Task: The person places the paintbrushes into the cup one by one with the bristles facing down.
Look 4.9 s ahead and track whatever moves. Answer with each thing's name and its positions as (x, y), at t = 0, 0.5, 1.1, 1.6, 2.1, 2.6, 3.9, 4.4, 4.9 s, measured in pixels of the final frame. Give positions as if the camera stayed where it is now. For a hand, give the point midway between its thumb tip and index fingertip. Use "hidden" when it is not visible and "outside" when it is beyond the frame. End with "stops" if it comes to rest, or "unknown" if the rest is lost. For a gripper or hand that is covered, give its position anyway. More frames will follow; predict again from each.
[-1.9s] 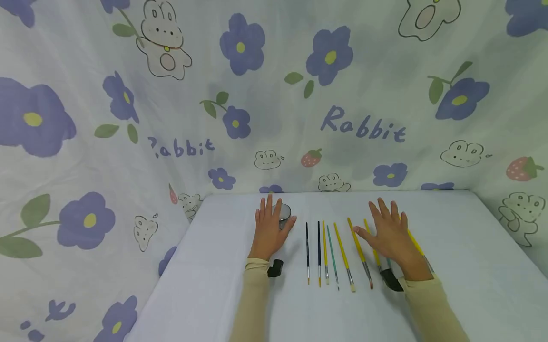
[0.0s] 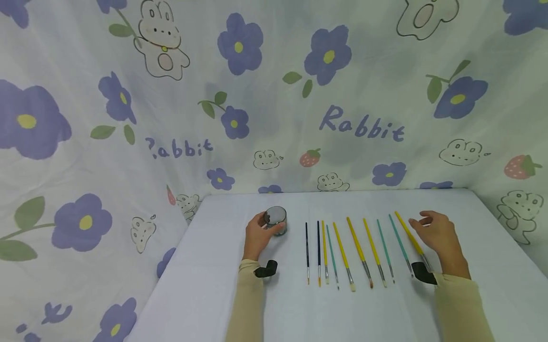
yellow paintbrush: (415, 245) (415, 245) (416, 244) (416, 249) (416, 244) (410, 239) (374, 205) (357, 201) (337, 196)
right hand: (411, 219) (411, 232) (408, 239) (409, 245) (412, 237) (407, 230) (369, 203) (353, 198) (334, 191)

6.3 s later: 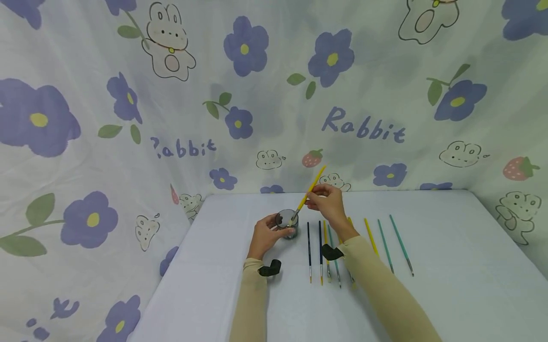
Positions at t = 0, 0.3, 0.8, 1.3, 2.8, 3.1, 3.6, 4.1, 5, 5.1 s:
yellow paintbrush: (307, 197) (301, 201) (298, 208) stops
right hand: (300, 193) (294, 198) (289, 205) (290, 207) (322, 197) (344, 198) (374, 204) (390, 209) (398, 222) (397, 224)

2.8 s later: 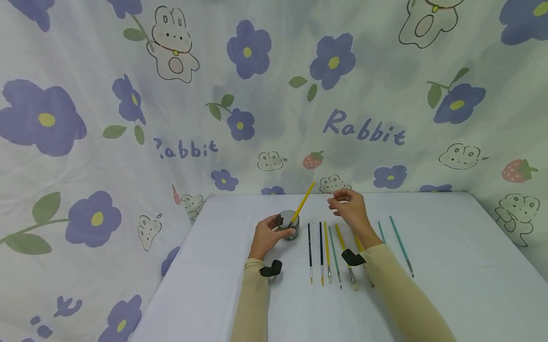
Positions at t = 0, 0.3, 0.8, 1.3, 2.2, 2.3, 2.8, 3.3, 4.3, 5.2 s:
teal paintbrush with dark bristles: (402, 246) (402, 246) (402, 246) (402, 246) (402, 246) (402, 246) (402, 246) (403, 245) (401, 244) (393, 235)
right hand: (323, 198) (344, 199) (374, 205) (390, 210) (398, 223) (397, 225) (395, 232) (396, 239) (394, 236) (389, 226)

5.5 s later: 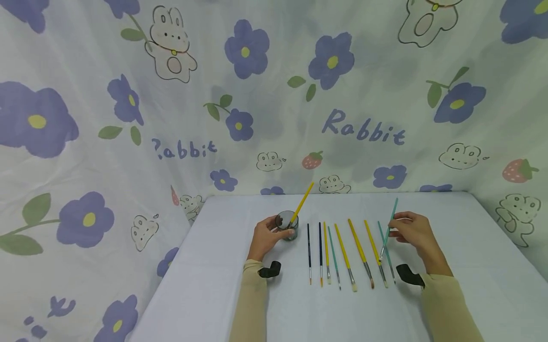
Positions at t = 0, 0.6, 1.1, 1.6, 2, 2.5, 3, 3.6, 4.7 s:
teal paintbrush with dark bristles: (388, 231) (379, 220) (370, 215) (359, 208) (351, 202) (334, 198) (322, 197) (312, 201) (304, 208)
right hand: (384, 221) (375, 212) (369, 207) (358, 202) (348, 197) (331, 193) (318, 193) (308, 196) (298, 206)

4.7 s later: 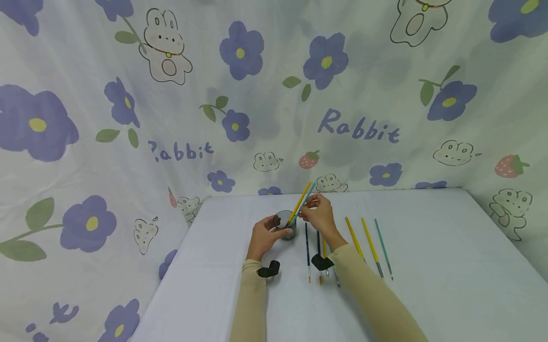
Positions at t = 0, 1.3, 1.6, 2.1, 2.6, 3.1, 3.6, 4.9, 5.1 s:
thin teal paintbrush: (384, 250) (384, 250) (384, 250) (384, 250) (384, 250) (384, 250) (385, 246) (379, 240) (377, 238)
right hand: (295, 206) (336, 204) (354, 206) (369, 213) (376, 221) (376, 230) (378, 235) (372, 231) (371, 227)

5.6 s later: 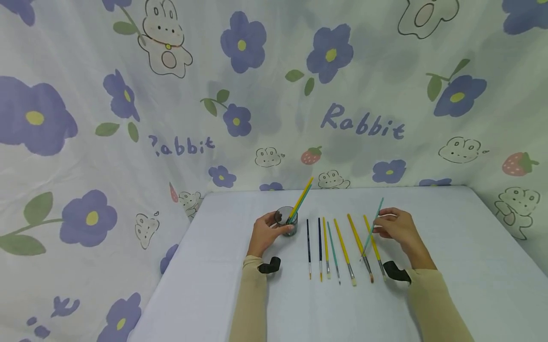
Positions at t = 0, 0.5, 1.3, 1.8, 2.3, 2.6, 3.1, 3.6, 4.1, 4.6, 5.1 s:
thin teal paintbrush: (372, 230) (368, 223) (349, 206) (332, 199) (319, 195) (312, 197) (306, 199) (304, 203) (300, 208) stops
right hand: (368, 218) (368, 213) (347, 199) (331, 193) (319, 189) (312, 188) (303, 194) (300, 199) (298, 202) (305, 200) (331, 200)

